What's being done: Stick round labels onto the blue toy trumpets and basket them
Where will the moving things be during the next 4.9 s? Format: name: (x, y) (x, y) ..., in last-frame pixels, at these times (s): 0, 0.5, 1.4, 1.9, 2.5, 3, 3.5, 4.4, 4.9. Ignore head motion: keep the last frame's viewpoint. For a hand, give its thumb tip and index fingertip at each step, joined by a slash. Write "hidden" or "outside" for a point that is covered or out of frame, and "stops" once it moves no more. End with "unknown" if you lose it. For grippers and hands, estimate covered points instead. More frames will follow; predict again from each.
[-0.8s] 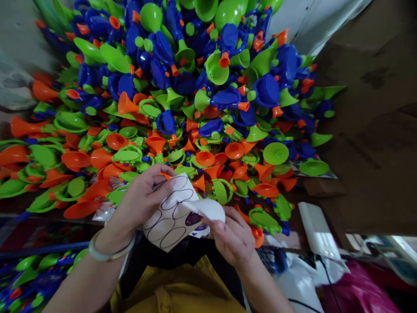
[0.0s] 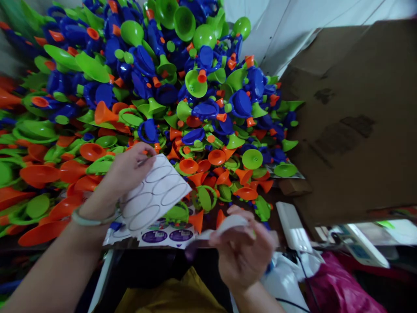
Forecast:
white sticker backing sheet, nearly empty: (155, 191) (155, 185) (143, 183) stops
blue toy trumpet with green bell: (260, 157) (260, 157) (181, 204) (176, 209) (178, 206) (177, 206) (175, 210) (177, 209) (182, 205)
multicolored oval label: (233, 225) (300, 129) (273, 169) (245, 171) (245, 183) (262, 182) (272, 187) (205, 177) (180, 210)
purple oval barcode label: (199, 243) (282, 138) (208, 220) (186, 210) (185, 209) (184, 211) (180, 210) hidden hidden
left hand: (156, 158)/(154, 158) (164, 161)/(166, 161) (176, 199)/(172, 183) (187, 225)/(168, 193) (187, 220)/(171, 194) (181, 214)/(169, 197) (180, 215)/(167, 199) (184, 223)/(169, 185) (180, 222)/(168, 187)
right hand: (223, 226)/(257, 214) (271, 151)/(315, 129) (218, 198)/(277, 170) (194, 202)/(246, 176) (196, 202)/(249, 179) (200, 204)/(252, 191) (198, 197)/(245, 194) (169, 235)/(205, 188) (189, 194)/(195, 195)

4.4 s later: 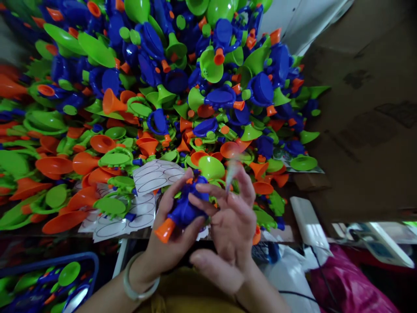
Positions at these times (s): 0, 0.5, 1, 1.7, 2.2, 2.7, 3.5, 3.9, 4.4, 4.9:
white sticker backing sheet, nearly empty: (156, 176) (156, 176) (156, 176) (156, 176) (151, 176) (66, 265) (74, 233) (94, 240) stops
sheet of purple oval labels: (198, 230) (198, 230) (198, 230) (198, 230) (198, 230) (198, 230) (198, 230) (164, 227) (148, 278) (131, 283)
multicolored oval label: (231, 172) (199, 206) (195, 204) (190, 207) hidden hidden hidden hidden hidden hidden
left hand: (203, 220)/(186, 179) (199, 218)/(186, 182) (200, 215)/(187, 183) (192, 211)/(182, 189) unknown
right hand: (192, 234)/(233, 185) (208, 190)/(214, 191) (203, 192)/(211, 192) (203, 186)/(219, 176) (179, 188)/(169, 167) (151, 232)/(124, 226) (114, 232)/(121, 200) (177, 235)/(172, 220) (190, 236)/(181, 236) (189, 248)/(186, 220)

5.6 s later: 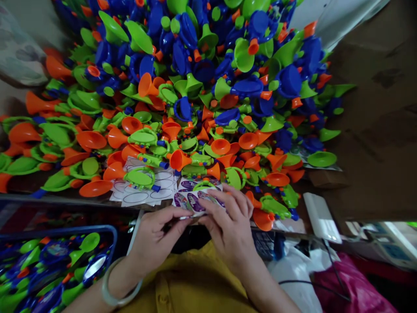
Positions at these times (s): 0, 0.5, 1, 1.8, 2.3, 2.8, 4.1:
sheet of purple oval labels: (195, 205) (198, 222) (195, 207) (206, 213) (207, 183) (206, 179) (210, 181)
blue toy trumpet with green bell: (247, 88) (247, 88) (247, 88) (247, 88) (247, 88) (247, 88) (230, 141)
multicolored oval label: (179, 234) (188, 237) (174, 292) (210, 193) hidden hidden (378, 112)
purple oval barcode label: hidden hidden (192, 220) (198, 217) (237, 129) (266, 64) (300, 97)
multicolored oval label: hidden hidden (206, 214) (207, 199) (208, 191) stops
purple oval barcode label: hidden hidden (218, 210) (218, 200) (217, 195) (220, 193) (221, 193)
left hand: (184, 216)/(191, 217) (191, 246)/(189, 242) (175, 196)/(173, 198) (199, 189)/(189, 182) (200, 168)/(199, 159) (197, 173)/(200, 165) (212, 174)/(208, 155)
right hand: (208, 207)/(201, 202) (200, 239)/(193, 237) (197, 285)/(189, 258) (210, 209)/(207, 205) (221, 213)/(216, 206) (262, 97)/(264, 68) (269, 128)/(366, 94)

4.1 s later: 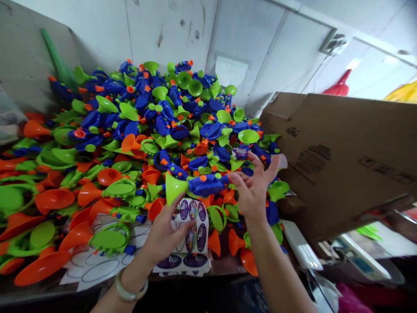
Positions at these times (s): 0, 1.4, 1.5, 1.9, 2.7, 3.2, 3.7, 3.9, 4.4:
sheet of purple oval labels: (190, 226) (180, 211) stops
blue toy trumpet with green bell: (203, 184) (165, 233) (165, 233) (162, 236) (160, 241) (158, 240) (161, 244) (163, 243) (160, 240)
multicolored oval label: (280, 162) (232, 208) (231, 206) (224, 203) (217, 185) (198, 186) (183, 246) (178, 246) (167, 248)
purple oval barcode label: (242, 152) (169, 241) (169, 240) (167, 244) (167, 243) (167, 250) hidden hidden hidden
left hand: (191, 218)/(186, 198) (167, 244)/(156, 223) (165, 243)/(154, 222) (160, 245)/(152, 223) (160, 252)/(152, 226) (159, 242)/(152, 223) (169, 257)/(154, 228) (154, 252)/(148, 222) (163, 264)/(147, 232)
right hand: (228, 173)/(273, 151) (176, 245)/(222, 216) (176, 245)/(221, 215) (178, 245)/(219, 221) (181, 225)/(216, 193) (174, 227)/(206, 191) outside/(170, 245) (183, 256)/(188, 243) (170, 246)/(182, 238)

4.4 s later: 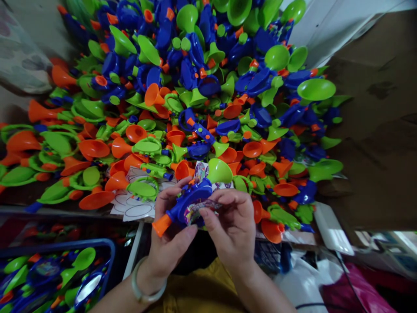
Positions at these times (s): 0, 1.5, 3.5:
sheet of purple oval labels: (205, 175) (205, 175) (191, 205)
multicolored oval label: (201, 210) (192, 208) hidden
left hand: (195, 222)/(179, 191) (186, 212)/(174, 195) (179, 203)/(180, 194)
right hand: (202, 208)/(219, 204) (203, 200)/(209, 200) (200, 216)/(204, 194)

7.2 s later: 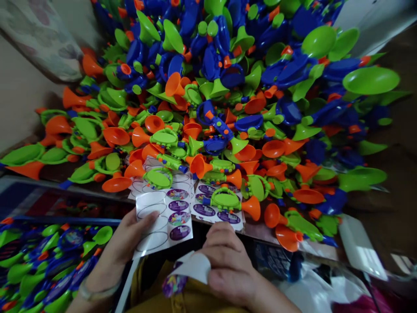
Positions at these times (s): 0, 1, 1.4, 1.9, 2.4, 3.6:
sheet of purple oval labels: (164, 218) (207, 209) (223, 205) (222, 221) (224, 246) (218, 214)
blue toy trumpet with green bell: (219, 126) (219, 126) (219, 126) (256, 132) (260, 159) (249, 177)
multicolored oval label: (194, 266) (305, 114) (321, 105) (351, 87) (369, 123) (335, 148)
purple oval barcode label: (175, 282) (281, 105) (221, 99) (305, 87) (304, 122) (280, 141)
right hand: (195, 280)/(192, 287) (249, 149)/(301, 125) (227, 131)/(233, 102) (252, 145)/(352, 108) (258, 169)/(350, 147) (252, 185)/(328, 156)

